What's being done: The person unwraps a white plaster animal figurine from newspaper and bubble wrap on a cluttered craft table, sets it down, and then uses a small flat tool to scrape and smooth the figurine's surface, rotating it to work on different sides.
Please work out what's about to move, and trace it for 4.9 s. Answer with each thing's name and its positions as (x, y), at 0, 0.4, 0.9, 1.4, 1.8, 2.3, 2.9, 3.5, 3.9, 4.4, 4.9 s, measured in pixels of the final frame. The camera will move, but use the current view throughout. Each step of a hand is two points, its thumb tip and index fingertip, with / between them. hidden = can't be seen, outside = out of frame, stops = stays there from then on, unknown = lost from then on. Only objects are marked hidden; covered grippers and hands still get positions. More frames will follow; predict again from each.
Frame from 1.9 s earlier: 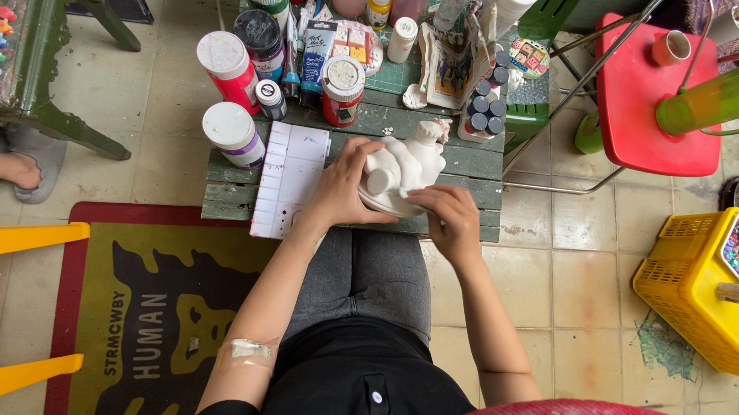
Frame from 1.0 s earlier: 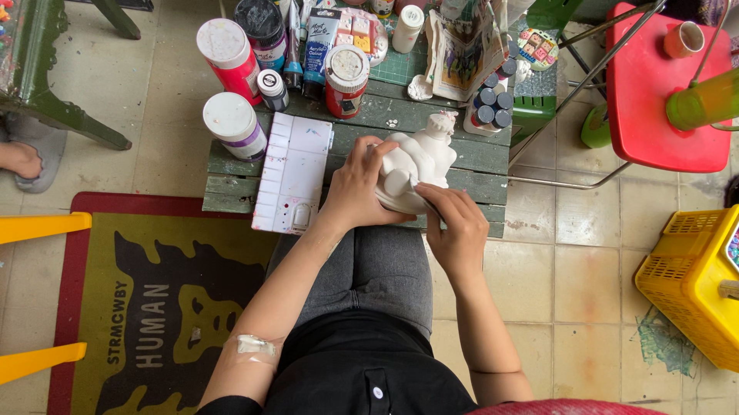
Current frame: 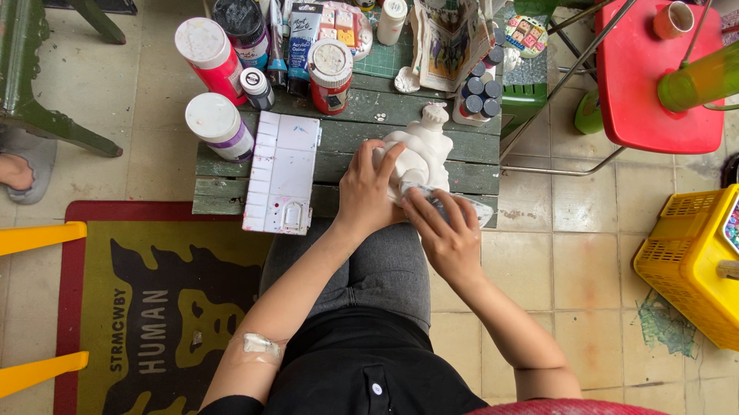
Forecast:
white plaster animal figurine: (416, 160) (419, 160) (419, 156) (418, 155) (415, 163) (408, 178) (399, 190) (379, 179) (381, 181) (400, 192) (384, 182)
folded grey sandpaper piece: (455, 205) (458, 207) (451, 205) (454, 203) (452, 203) (459, 208) (468, 209) (433, 230) (426, 234) (434, 245) (404, 247)
left hand: (411, 198)/(402, 145) (416, 204)/(406, 150) (404, 193)/(404, 145) (411, 196)/(402, 143) (417, 209)/(403, 152) (412, 224)/(391, 171) (402, 238)/(380, 190) (357, 213)/(376, 146) (419, 183)/(416, 149) (405, 198)/(425, 171) (378, 219)/(350, 151)
right hand: (423, 220)/(406, 200) (433, 214)/(420, 199) (422, 217)/(407, 197) (425, 215)/(408, 194) (431, 211)/(414, 190) (468, 223)/(460, 211) (464, 213)/(464, 198) (442, 218)/(433, 210) (435, 223)/(425, 215) (445, 221)/(433, 211) (417, 229)/(408, 221)

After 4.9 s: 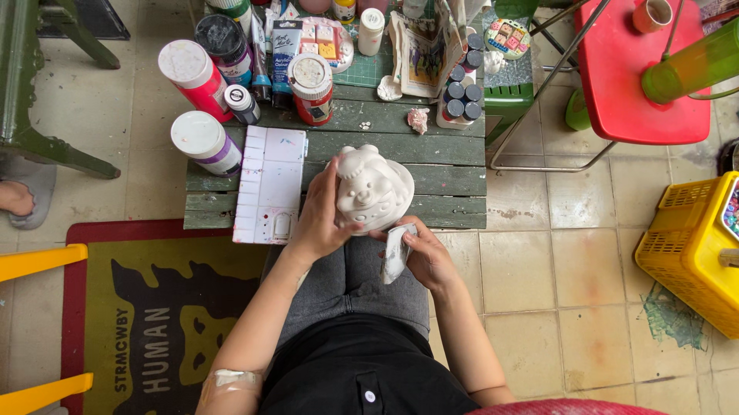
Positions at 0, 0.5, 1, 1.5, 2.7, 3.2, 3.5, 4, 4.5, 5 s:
white plaster animal figurine: (372, 189) (373, 186) (368, 190) (366, 195) (373, 192) (372, 187) (371, 183) (374, 174) (366, 167) (382, 177)
folded grey sandpaper piece: (396, 252) (406, 248) (445, 184) (382, 156) (420, 217) (421, 221) (384, 241) (394, 229) (424, 188) (430, 186)
left hand: (369, 225)/(337, 160) (385, 226)/(346, 161) (376, 230)/(341, 166) (375, 237)/(343, 170) (383, 230)/(348, 171) (384, 223)/(339, 165) (380, 209)/(337, 162) (384, 202)/(337, 156) (373, 203)/(328, 153) (398, 221)/(347, 156)
right hand: (408, 234)/(399, 226) (413, 231)/(402, 222) (441, 185)/(441, 167) (401, 172)/(384, 157) (416, 214)/(415, 196) (417, 220)/(422, 203) (387, 247)/(385, 234) (394, 235)/(393, 219) (426, 186)/(431, 175) (426, 186)/(430, 184)

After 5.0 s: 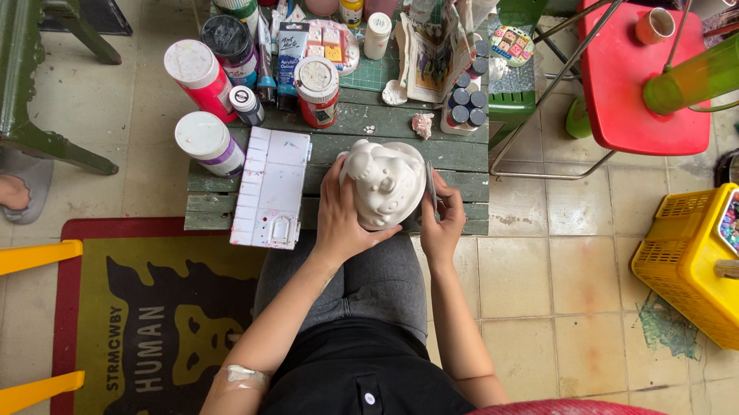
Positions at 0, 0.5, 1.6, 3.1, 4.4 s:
white plaster animal figurine: (385, 182) (377, 182) (385, 186) (387, 197) (370, 188)
folded grey sandpaper piece: (432, 191) (427, 220) (416, 217) (436, 257) (443, 224)
left hand: (399, 227)/(351, 160) (389, 222)/(348, 158) (385, 228)/(358, 155) (372, 241)/(383, 174) (378, 227)/(363, 174)
right hand: (427, 192)/(432, 189) (426, 222)/(433, 215) (414, 229)/(412, 207) (441, 259)/(438, 248) (441, 222)/(437, 204)

